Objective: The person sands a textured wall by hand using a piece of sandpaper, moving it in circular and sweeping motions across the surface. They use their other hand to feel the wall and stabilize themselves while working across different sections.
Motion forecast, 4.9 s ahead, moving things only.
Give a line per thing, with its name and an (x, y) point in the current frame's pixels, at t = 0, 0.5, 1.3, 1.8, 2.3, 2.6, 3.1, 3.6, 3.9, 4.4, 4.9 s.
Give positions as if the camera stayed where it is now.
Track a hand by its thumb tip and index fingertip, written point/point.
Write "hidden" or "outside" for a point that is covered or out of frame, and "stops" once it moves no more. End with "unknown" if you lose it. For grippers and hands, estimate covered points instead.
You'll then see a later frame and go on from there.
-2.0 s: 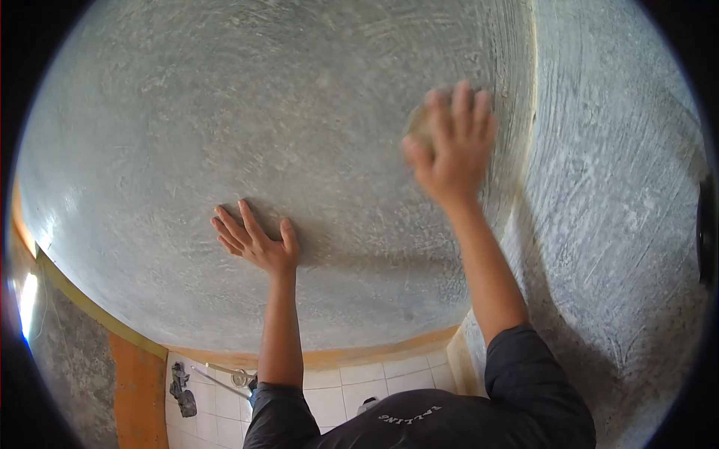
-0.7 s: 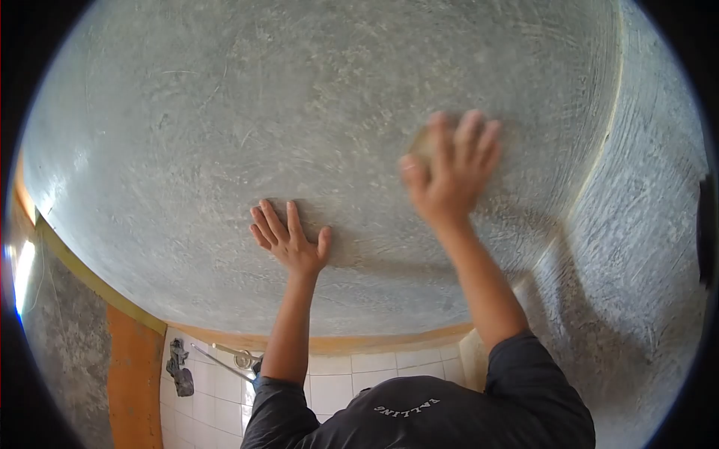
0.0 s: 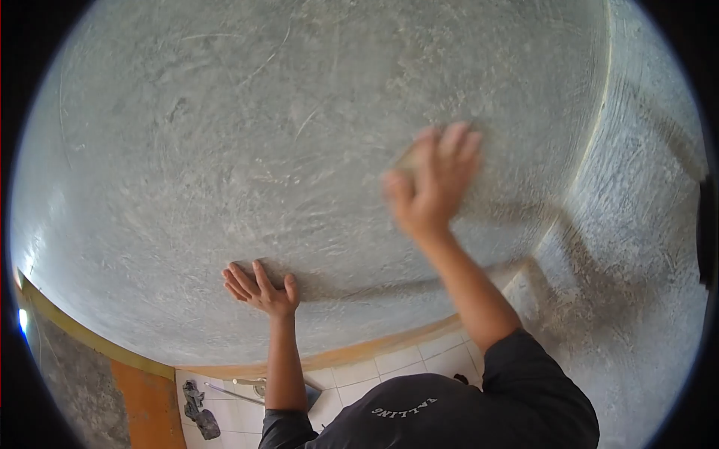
beige sandpaper piece: (421, 163) (494, 170) (466, 142) (524, 193) (477, 226) (562, 166) (532, 213) (491, 213) (560, 180) (513, 216) (393, 212)
right hand: (388, 174)/(424, 125) (481, 162)/(518, 146) (436, 143)/(485, 109) (512, 196)/(532, 170) (459, 242)/(466, 213) (549, 170)/(564, 141) (514, 224)/(532, 198) (480, 230)/(487, 208) (548, 177)/(570, 162) (502, 216)/(529, 201) (371, 226)/(407, 178)

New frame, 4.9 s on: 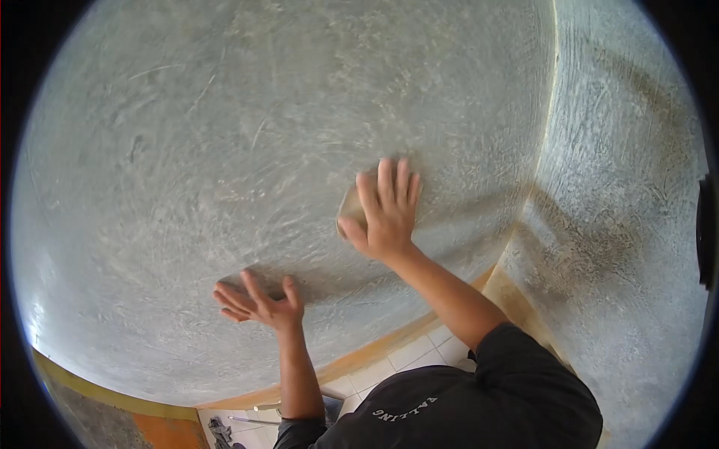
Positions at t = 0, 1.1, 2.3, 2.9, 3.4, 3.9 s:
beige sandpaper piece: (364, 205) (332, 192) (393, 132) (405, 73) outside (518, 45)
left hand: (285, 277)/(237, 272) (236, 296)/(193, 294) (279, 258)/(227, 254) (350, 188)/(289, 194) (382, 174)/(320, 173) (380, 174)/(319, 174)
right hand: (345, 224)/(370, 169) (312, 216)/(317, 160) (369, 163)/(366, 102) (385, 102)/(380, 37) outside (503, 52)/(513, 17)

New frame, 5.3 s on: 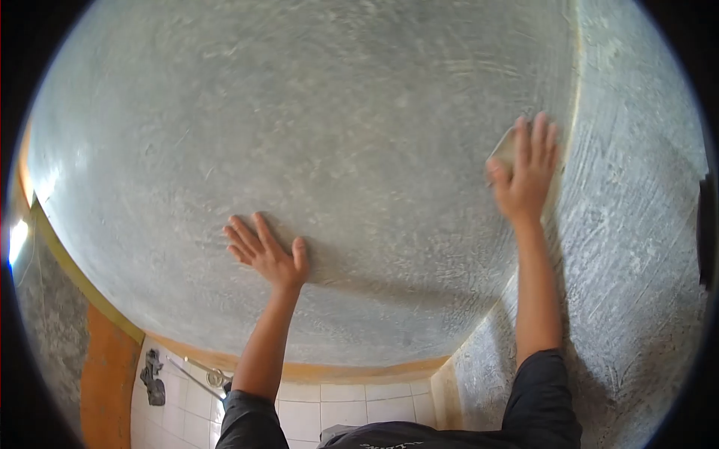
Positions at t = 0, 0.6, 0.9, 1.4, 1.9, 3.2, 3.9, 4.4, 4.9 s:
beige sandpaper piece: (513, 152) (342, 228) (401, 123) (245, 241) (170, 167) (229, 293) (177, 233) (144, 190) (213, 296)
left hand: (297, 236)/(250, 214) (238, 236)/(204, 212) unknown
right hand: (491, 161)/(521, 117) (324, 244)/(320, 206) (372, 120)/(421, 78) (237, 255)/(230, 222) (163, 179)/(163, 137) (221, 291)/(231, 276) (170, 230)/(184, 209) (140, 193)/(144, 161) (205, 299)/(209, 284)

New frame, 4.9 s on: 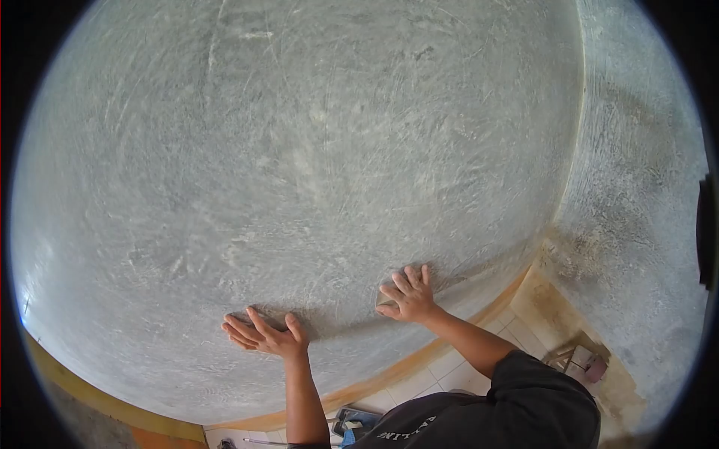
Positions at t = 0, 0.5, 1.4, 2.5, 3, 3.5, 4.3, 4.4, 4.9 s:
beige sandpaper piece: (393, 292) (369, 91) (328, 98) (370, 285) (454, 80) (452, 253) (445, 260) (448, 235) (456, 211)
left hand: (287, 315)/(244, 307) (288, 317)/(246, 307) (289, 313)/(249, 305) (288, 316)/(249, 307) (351, 281)/(308, 263) (403, 211)/(372, 189) (405, 226)/(371, 205) (409, 231)/(377, 207) unknown
right hand: (376, 307)/(379, 282) (336, 104)/(373, 42) (302, 112)/(329, 43) (361, 301)/(346, 282) (434, 98)/(435, 51) (443, 267)/(437, 255) (438, 275)/(430, 255) (437, 257)/(430, 231) (436, 235)/(437, 201)

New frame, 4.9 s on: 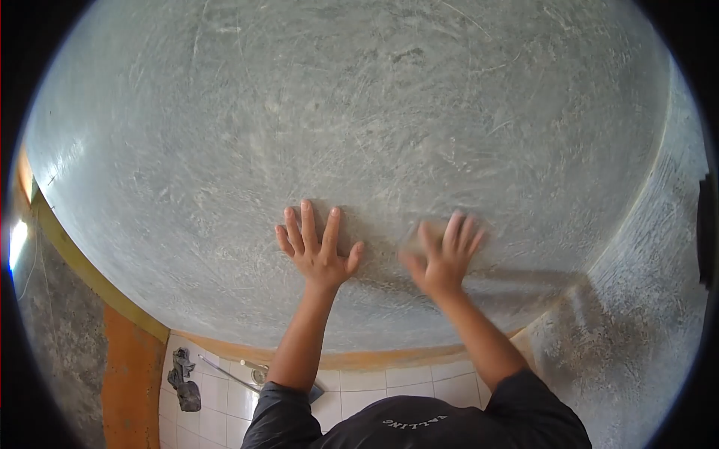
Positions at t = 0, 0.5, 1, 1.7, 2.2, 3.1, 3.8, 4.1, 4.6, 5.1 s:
beige sandpaper piece: (433, 241) (507, 111) (451, 279) (469, 283) (563, 169) (570, 191) (537, 257) (649, 129) (524, 279) (648, 144)
right hand: (401, 256)/(417, 222) (466, 131)/(497, 80) (449, 289)/(437, 279) (476, 292)/(459, 289) (540, 192)/(549, 157) (552, 204)/(557, 175) (534, 259)/(529, 255) (635, 135)/(644, 115) (529, 285)/(518, 282) (642, 149)/(648, 130)

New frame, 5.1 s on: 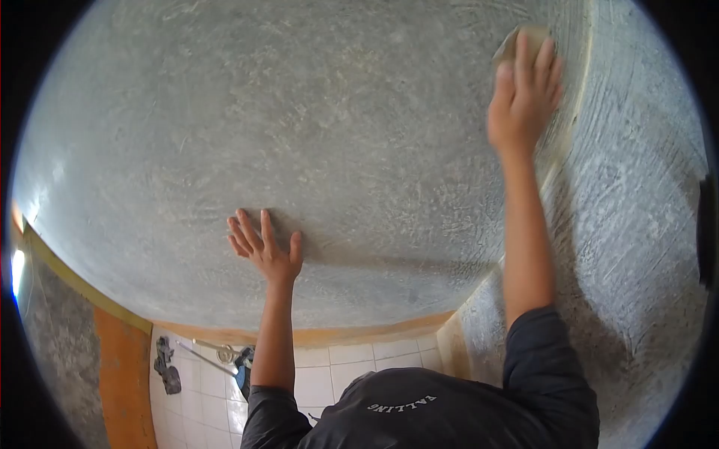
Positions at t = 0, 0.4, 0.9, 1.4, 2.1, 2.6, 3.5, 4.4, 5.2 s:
beige sandpaper piece: (521, 58) (447, 262) (509, 36) (485, 232) (480, 258) (555, 65) (470, 27) (530, 94) (299, 210)
left hand: (296, 231)/(261, 209) (296, 235)/(264, 212) (296, 235)/(264, 213) (298, 233)/(264, 211) (347, 205)/(308, 177) (353, 206)/(313, 177) (193, 228)/(162, 215) (178, 234)/(152, 219) (177, 234)/(151, 220)
right hand: (505, 70)/(518, 33) (440, 257)/(463, 256) (496, 47)/(525, 19) (470, 228)/(497, 215) (462, 262)/(478, 245) (513, 69)/(543, 39) (410, 33)/(466, 6) (502, 90)/(543, 80) (272, 233)/(277, 201)

